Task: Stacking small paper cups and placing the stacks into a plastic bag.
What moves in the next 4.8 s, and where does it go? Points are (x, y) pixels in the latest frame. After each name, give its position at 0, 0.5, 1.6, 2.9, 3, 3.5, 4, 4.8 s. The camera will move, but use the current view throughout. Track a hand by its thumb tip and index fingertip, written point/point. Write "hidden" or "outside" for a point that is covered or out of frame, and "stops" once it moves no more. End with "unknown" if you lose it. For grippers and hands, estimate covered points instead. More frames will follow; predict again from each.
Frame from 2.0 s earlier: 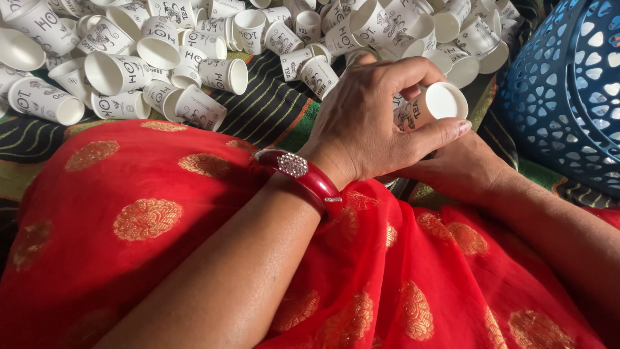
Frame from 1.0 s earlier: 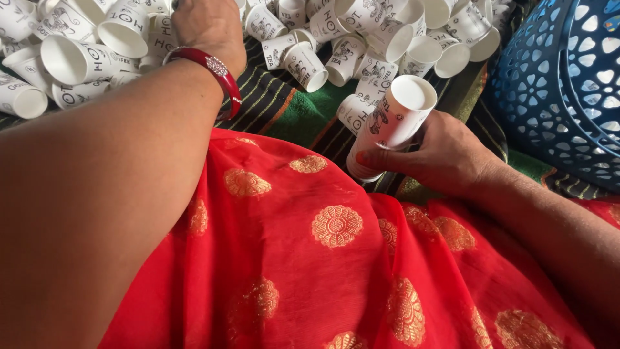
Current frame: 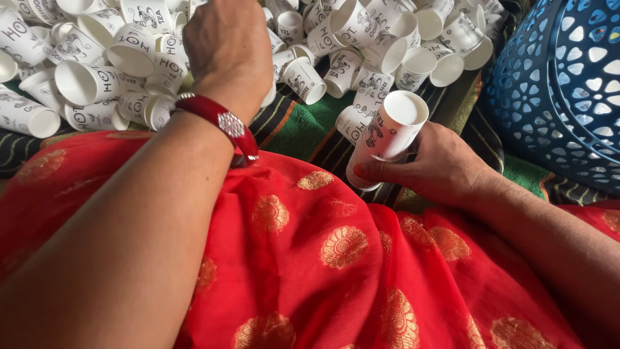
stack of paper cups: (386, 141) (387, 141) (395, 139) (391, 143) (391, 145) (390, 142) (388, 145) (398, 130)
white printed paper cup: hidden (326, 98) (390, 67) hidden hidden hidden hidden hidden
white printed paper cup: (177, 118) (177, 118) (177, 118) hidden hidden hidden (346, 15) (394, 107)
left hand: outside/(245, 32) (300, 86)/(297, 78) (427, 75)/(400, 37) (245, 118)/(240, 93) (220, 124)/(224, 91) (211, 119)/(192, 80) (386, 45)/outside (430, 124)/(384, 111)
right hand: (357, 173)/(377, 151) (359, 175)/(378, 157) (368, 171)/(377, 151) (366, 157)/(380, 140) (365, 159)/(382, 140) (363, 159)/(384, 138) (367, 190)/(372, 167) (370, 182)/(360, 156)

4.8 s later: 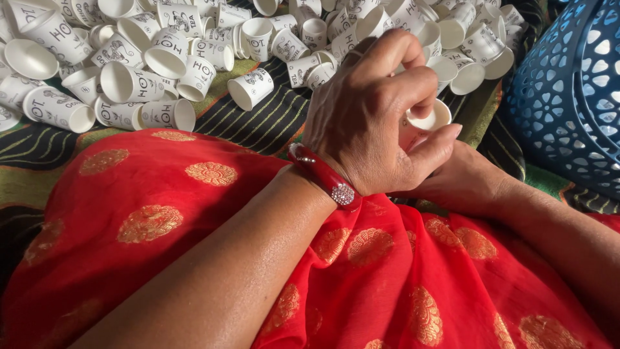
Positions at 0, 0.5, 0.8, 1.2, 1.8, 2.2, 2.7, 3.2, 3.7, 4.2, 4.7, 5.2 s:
stack of paper cups: (417, 136) (401, 144) (401, 147) (401, 149) (403, 148) (404, 147) (408, 158) (414, 143) (409, 146) stops
white printed paper cup: (168, 114) (168, 114) (174, 120) (181, 122) (245, 102) (389, 57) (423, 97) (430, 124) hidden hidden hidden hidden
white printed paper cup: (372, 130) (372, 130) (372, 130) (372, 130) (372, 130) hidden hidden hidden hidden (380, 118) (372, 132) (383, 69)
left hand: (451, 131)/(408, 118) (368, 49)/(322, 56) (198, 119)/(169, 97) (209, 122)/(183, 103) (270, 62)/(244, 48) (420, 63)/(366, 48) (465, 119)/(413, 67) (447, 148)/(427, 93) (395, 85)/(381, 45) (393, 124)/(376, 109) (393, 122)/(361, 113) (405, 51)/(359, 57)
right hand: (389, 184)/(379, 160) (380, 190)/(388, 166) (381, 188)/(386, 160) (383, 189)/(387, 159) (385, 188)/(389, 159) (387, 188)/(389, 162) (384, 188)/(388, 166) (389, 187)/(390, 168) (387, 191)/(389, 158) (384, 195)/(389, 161) stops

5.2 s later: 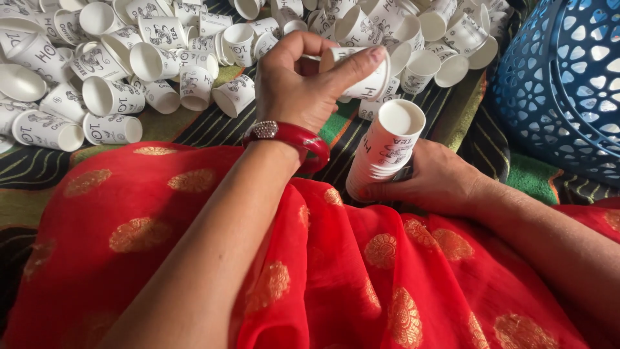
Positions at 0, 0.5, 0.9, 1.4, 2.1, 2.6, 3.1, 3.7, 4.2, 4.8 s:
stack of paper cups: (386, 149) (386, 149) (382, 156) (388, 145) (386, 142) (385, 142) (383, 141) (391, 117) (395, 110) (384, 118)
white printed paper cup: (356, 73) (380, 66) (393, 102) hidden hidden hidden hidden hidden hidden hidden
white printed paper cup: (281, 76) (281, 76) (281, 76) (281, 76) (281, 76) (281, 70) (312, 74) (343, 44) (349, 43) (375, 32)
left hand: (373, 55)/(331, 63) (414, 45)/(379, 27) (439, 106)/(399, 59) (395, 63)/(360, 67) (345, 122)/(347, 92) (325, 122)/(321, 77) (331, 91)/(308, 53) (335, 29)/(319, 13) (341, 23)/(335, 18) (361, 13)/(349, 37)
right hand: (365, 196)/(369, 163) (366, 193)/(370, 163) (366, 193)/(369, 168) (368, 196)/(371, 166) (364, 196)/(368, 165) (365, 195)/(369, 164) (363, 196)/(367, 163) (374, 151)/(386, 137) (374, 144)/(392, 126) (373, 161)/(382, 120)

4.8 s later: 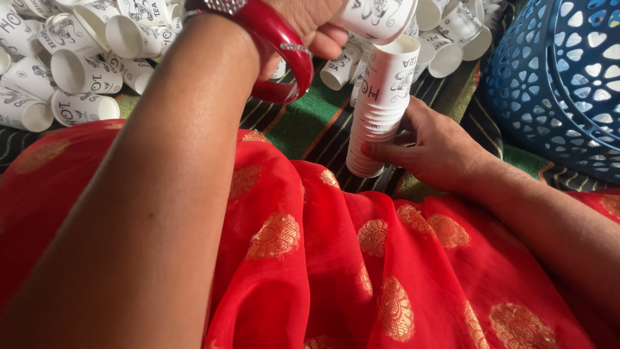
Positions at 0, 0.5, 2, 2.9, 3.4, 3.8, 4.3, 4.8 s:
stack of paper cups: (382, 107) (373, 112) (375, 115) (377, 127) (375, 132) (401, 117) (400, 129) (379, 129)
white printed paper cup: (376, 15) (380, 54) hidden hidden hidden hidden hidden hidden
white printed paper cup: hidden hidden (310, 79) (324, 74) (366, 3) (402, 17) (399, 58) hidden
left hand: outside/(349, 19) (403, 75)/(381, 60) (322, 84)/(308, 63) (337, 81)/(311, 55) (374, 14)/outside (411, 65)/outside (404, 99)/(399, 32) (229, 38)/(189, 10)
right hand: (370, 151)/(379, 110) (369, 163)/(378, 118) (367, 166)/(371, 121) (370, 169)/(381, 123) (369, 172)/(367, 137) (359, 159)/(348, 112) (370, 176)/(359, 147) (355, 172)/(365, 144)

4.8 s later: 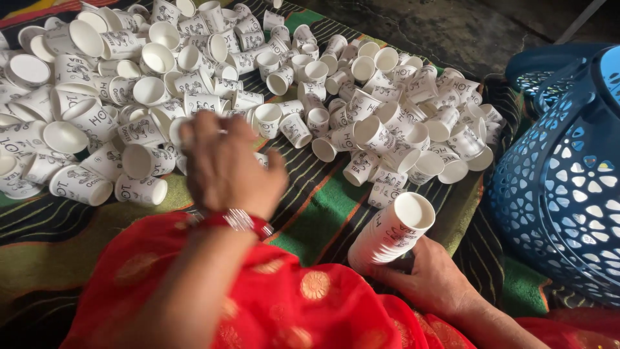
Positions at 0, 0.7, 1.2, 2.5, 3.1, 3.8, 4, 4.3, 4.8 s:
stack of paper cups: (391, 233) (390, 233) (388, 236) (400, 241) (408, 236) (417, 231) stops
white printed paper cup: (147, 161) hidden hidden (409, 208) (436, 219) hidden hidden hidden hidden
left hand: (274, 155)/(246, 132) (214, 172)/(172, 142) (227, 182)/(209, 156) (424, 223)/(388, 167) (436, 243)/(440, 195) (435, 247)/(425, 185) (434, 249)/(413, 187) (436, 249)/(411, 192) (435, 252)/(409, 201)
right hand: (368, 272)/(377, 241) (365, 271)/(375, 241) (366, 274)/(375, 242) (374, 272)/(380, 236) (376, 266)/(371, 235) (395, 233)/(400, 205) (396, 228)/(401, 201) (432, 205)/(458, 182) (513, 222)/(524, 192)

